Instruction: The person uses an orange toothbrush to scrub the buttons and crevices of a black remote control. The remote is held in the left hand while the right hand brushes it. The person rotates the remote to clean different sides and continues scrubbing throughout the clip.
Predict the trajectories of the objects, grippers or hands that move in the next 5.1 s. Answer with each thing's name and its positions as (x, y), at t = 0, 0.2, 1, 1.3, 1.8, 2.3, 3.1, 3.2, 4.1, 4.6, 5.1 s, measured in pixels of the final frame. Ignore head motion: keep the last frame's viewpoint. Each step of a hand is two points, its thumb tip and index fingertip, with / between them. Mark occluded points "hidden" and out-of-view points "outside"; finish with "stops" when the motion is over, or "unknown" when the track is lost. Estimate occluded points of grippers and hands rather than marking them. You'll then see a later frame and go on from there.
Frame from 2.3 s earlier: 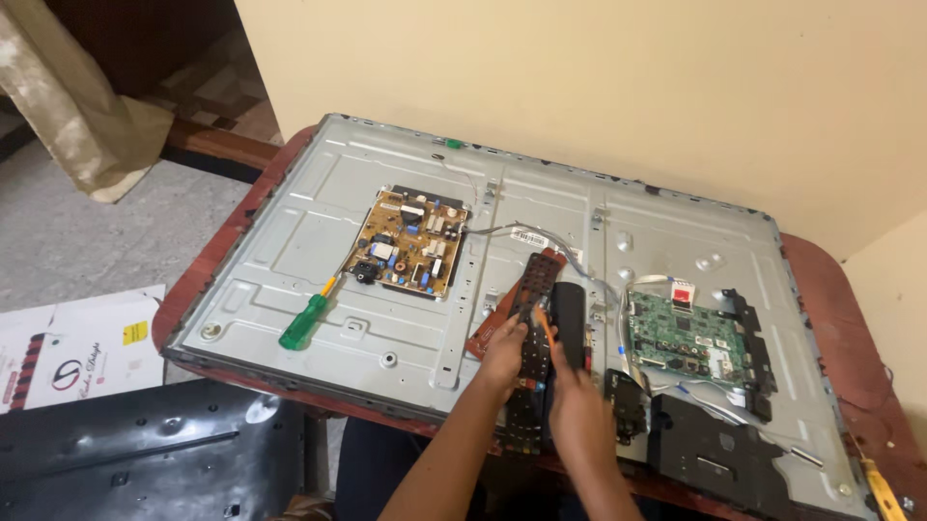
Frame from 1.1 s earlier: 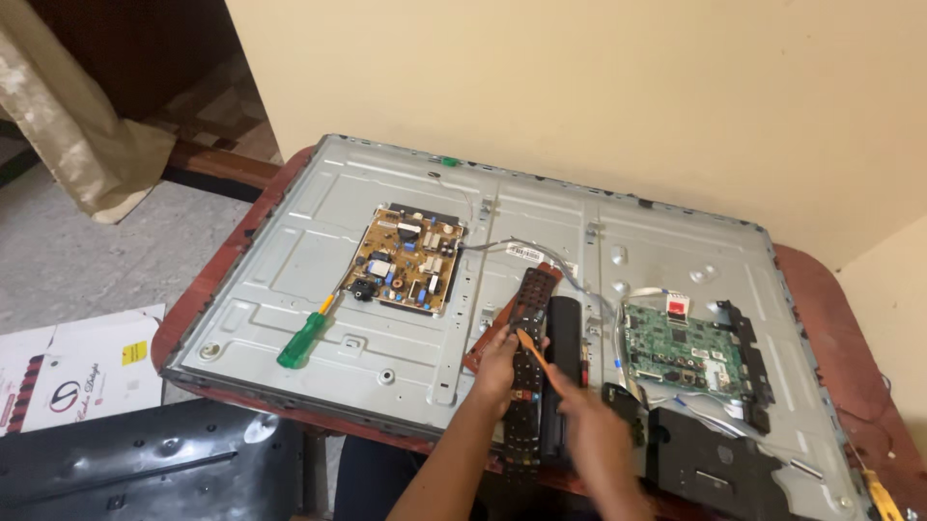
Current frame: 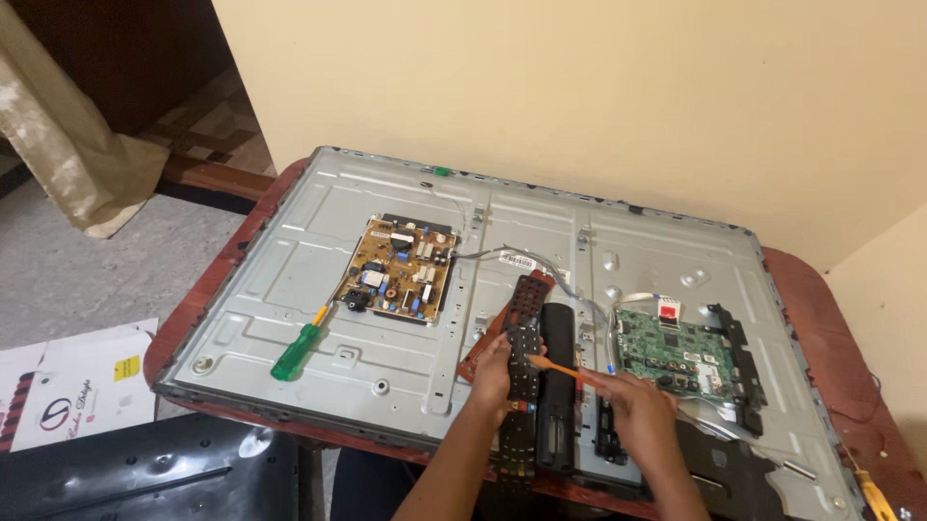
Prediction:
orange toothbrush: (578, 375) (554, 374) (581, 376) (560, 376) (577, 371) (577, 377) (569, 373) (586, 375) (583, 385) (590, 377) (543, 369)
right hand: (603, 391)/(579, 369) (586, 391)/(561, 371) (607, 397)/(583, 375) (593, 395)/(568, 374) (609, 393)/(584, 369) (613, 401)/(587, 374) (604, 401)/(577, 371) (620, 403)/(594, 372) (620, 408)/(595, 382) (617, 402)/(604, 376) (556, 410)/(552, 376)

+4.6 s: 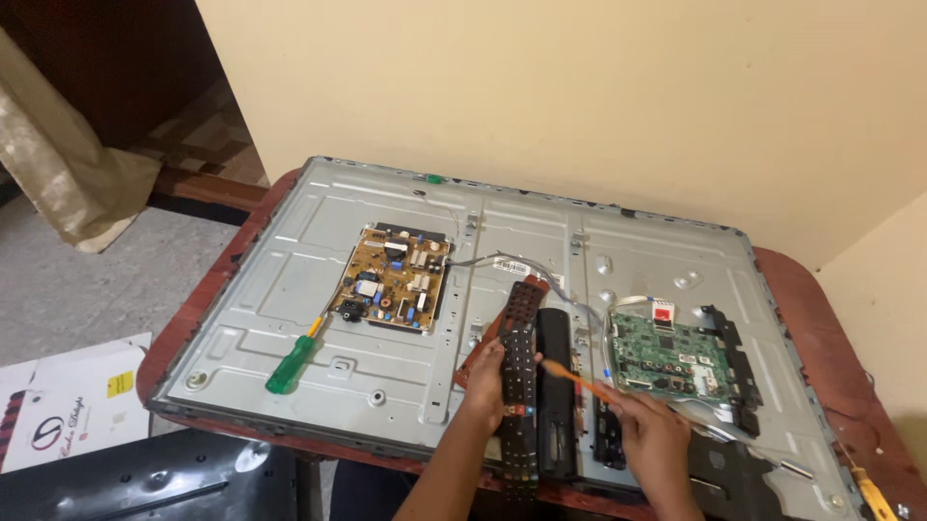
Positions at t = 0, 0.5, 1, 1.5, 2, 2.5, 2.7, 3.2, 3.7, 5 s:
orange toothbrush: (585, 382) (538, 375) (526, 362) (529, 360) (535, 373) (550, 369) (572, 366) (577, 362) (578, 369) (551, 366)
left hand: (499, 343)/(518, 337) (505, 348)/(522, 341) (507, 348)/(522, 338) (505, 355)/(519, 342) (510, 355)/(528, 352) (515, 354)/(532, 357) (512, 354)/(529, 351) (514, 351)/(533, 354) (514, 351)/(537, 353) (527, 365)/(539, 360)
right hand: (612, 407)/(599, 381) (552, 416)/(547, 383) (534, 397)/(532, 366) (541, 395)/(537, 364) (549, 414)/(543, 381) (575, 388)/(559, 366) (601, 385)/(583, 365) (608, 383)/(587, 363) (603, 388)/(587, 366) (583, 384)/(563, 365)

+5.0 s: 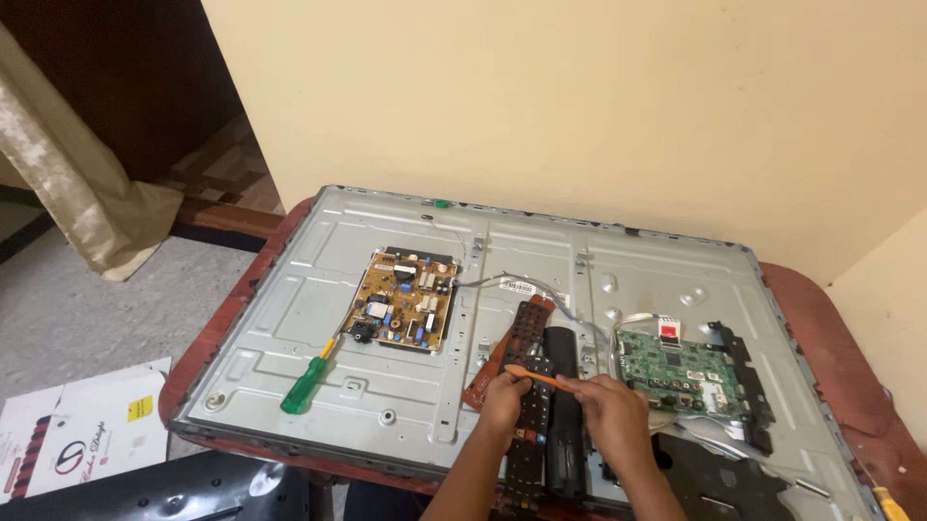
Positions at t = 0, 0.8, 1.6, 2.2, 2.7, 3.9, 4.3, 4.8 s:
orange toothbrush: (552, 381) (561, 388) (579, 389) (578, 393) (579, 387) (561, 392) (577, 395) (582, 387)
left hand: (530, 380)/(541, 375) (529, 384)/(526, 362) (529, 386)/(528, 365) (527, 384)/(524, 362) (530, 391)/(528, 361) (533, 390)/(527, 366) (532, 388)/(538, 369) (533, 376)/(538, 366)
right hand: (584, 398)/(564, 379) (586, 406)/(572, 384) (602, 405)/(587, 386) (602, 405)/(590, 388) (603, 407)/(592, 386) (588, 407)/(572, 388) (602, 410)/(588, 389) (605, 402)/(604, 388)

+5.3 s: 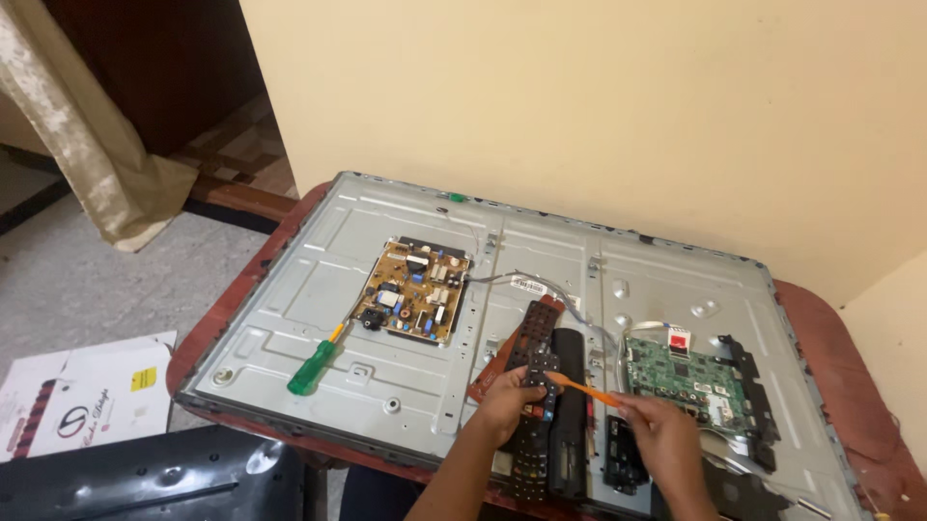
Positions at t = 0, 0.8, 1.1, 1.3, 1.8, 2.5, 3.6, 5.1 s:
orange toothbrush: (591, 391) (571, 384) (571, 385) (562, 381) (562, 389) (593, 395) (548, 419) (544, 412)
left hand: (544, 391)/(555, 378) (544, 395)/(550, 376) (544, 397)/(548, 378) (545, 397)/(550, 379) (546, 399)/(549, 381) (543, 393)/(538, 360) (516, 362)/(539, 358) (515, 365)/(544, 365)
right hand: (617, 407)/(614, 392) (598, 398)/(596, 387) (598, 396)/(594, 386) (588, 397)/(582, 387) (590, 406)/(584, 391) (622, 409)/(616, 397) (557, 454)/(552, 421) (558, 444)/(550, 411)

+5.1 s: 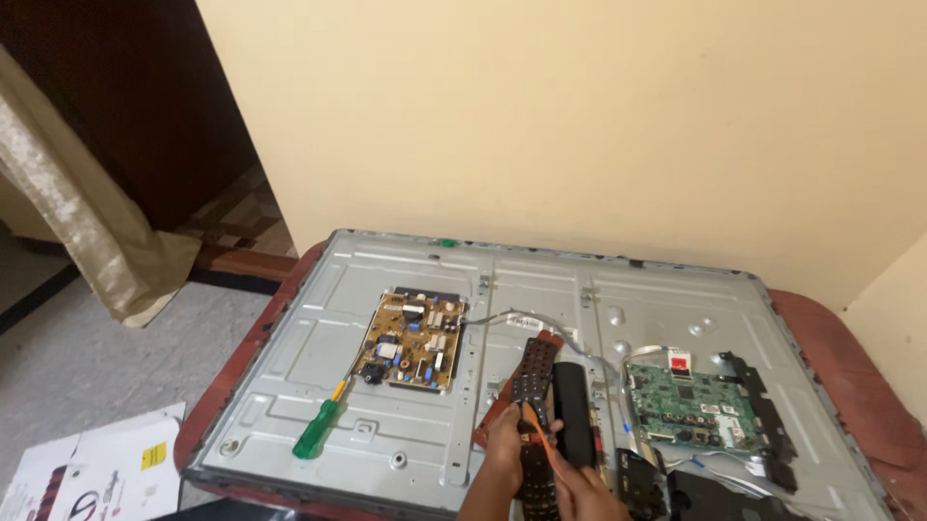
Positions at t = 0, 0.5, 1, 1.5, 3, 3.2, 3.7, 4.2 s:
orange toothbrush: (549, 449) (576, 440) (553, 433) (575, 419) (578, 440) (588, 437) (591, 426) (590, 428)
black remote control keypad: (535, 441) (538, 441) (538, 441) (541, 440) (542, 440) (544, 432) (543, 422) (541, 422)
left hand: (514, 403)/(542, 400) (525, 400)/(555, 408) (536, 413)/(551, 410) (547, 424)/(554, 411) (519, 404)/(549, 399) (535, 415)/(541, 392) (546, 418)/(550, 399) (541, 422)/(546, 414)
right hand: (566, 481)/(555, 447) (605, 488)/(591, 452) (571, 465)/(561, 428) (606, 440)/(587, 424) (603, 458)/(604, 433) (610, 460)/(612, 444) (607, 459)/(608, 441) (623, 450)/(611, 430)

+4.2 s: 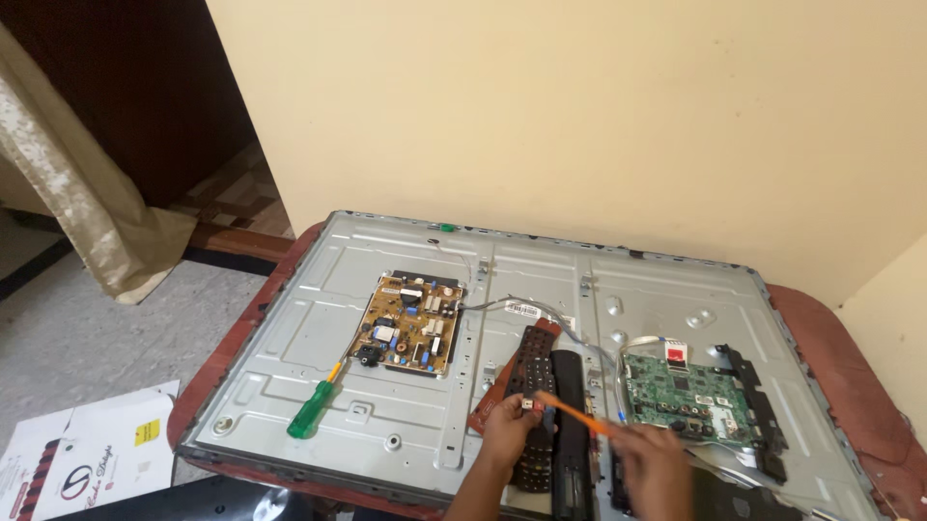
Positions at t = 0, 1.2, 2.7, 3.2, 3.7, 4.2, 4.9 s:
orange toothbrush: (587, 421) (581, 438) (552, 457) (559, 451) (575, 454) (553, 455) (556, 473)
left hand: (537, 414)/(543, 406) (526, 395)/(535, 409) (508, 413)/(541, 405) stops
right hand: (618, 443)/(608, 423) (611, 453)/(603, 438) (562, 498)/(560, 455) (571, 487)/(574, 451) (587, 492)/(592, 463) (566, 500)/(565, 460) (568, 506)/(562, 465)

